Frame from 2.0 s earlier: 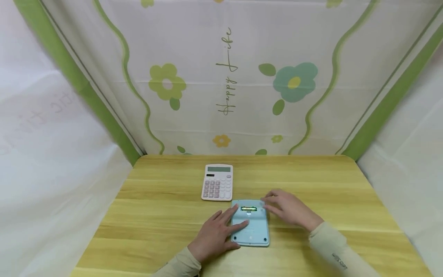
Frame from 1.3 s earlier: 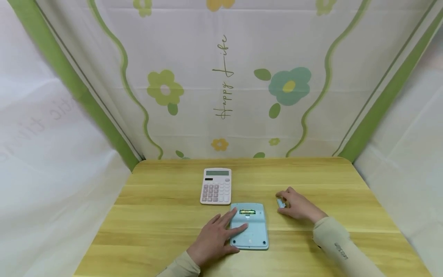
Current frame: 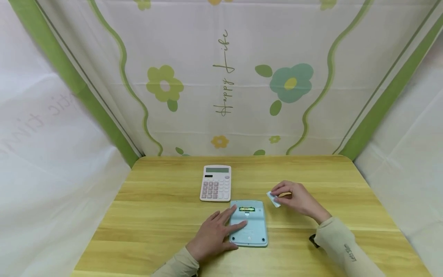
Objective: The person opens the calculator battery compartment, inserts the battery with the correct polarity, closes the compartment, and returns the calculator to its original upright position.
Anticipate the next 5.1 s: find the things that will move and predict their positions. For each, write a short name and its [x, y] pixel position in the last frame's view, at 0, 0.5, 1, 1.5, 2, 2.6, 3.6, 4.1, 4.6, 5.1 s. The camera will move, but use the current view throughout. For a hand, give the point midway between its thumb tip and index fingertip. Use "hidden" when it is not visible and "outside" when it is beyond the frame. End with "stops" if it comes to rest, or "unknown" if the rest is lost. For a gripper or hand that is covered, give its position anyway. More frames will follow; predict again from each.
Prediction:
light blue battery cover: [273, 199] [269, 193] [267, 189] [267, 188] [260, 193] [253, 199] [244, 207] stops
right hand: [274, 201] [271, 197] [271, 194] [269, 192] [264, 197] [254, 204] [242, 213] [243, 215] [245, 215] [246, 217]

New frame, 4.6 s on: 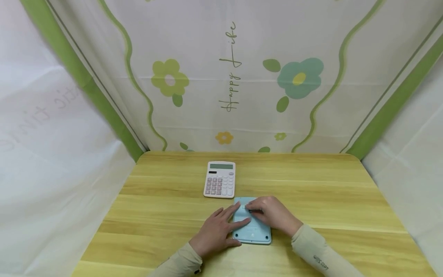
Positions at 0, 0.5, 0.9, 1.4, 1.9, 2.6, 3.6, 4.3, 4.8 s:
left hand: [247, 235] [247, 234] [247, 235] [247, 234] [247, 235] [241, 223] [254, 217] [254, 225] [250, 224]
right hand: [248, 213] [250, 215] [251, 215] [261, 214] [263, 216] [263, 216] [256, 215] [271, 200] [272, 202]

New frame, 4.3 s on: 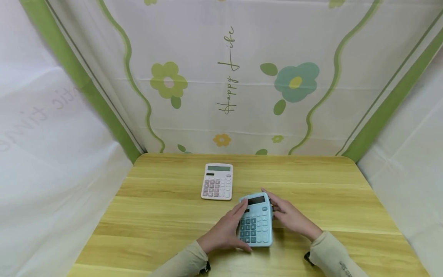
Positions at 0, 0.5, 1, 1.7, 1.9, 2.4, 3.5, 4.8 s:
light blue calculator: [255, 220] [256, 221] [254, 223] [244, 224] [229, 224] [202, 220] [181, 209] [188, 185]
left hand: [251, 226] [248, 225] [245, 225] [233, 227] [220, 228] [195, 224] [172, 214] [179, 190]
right hand: [268, 201] [269, 204] [269, 210] [260, 219] [246, 221] [214, 219] [190, 217] [224, 186]

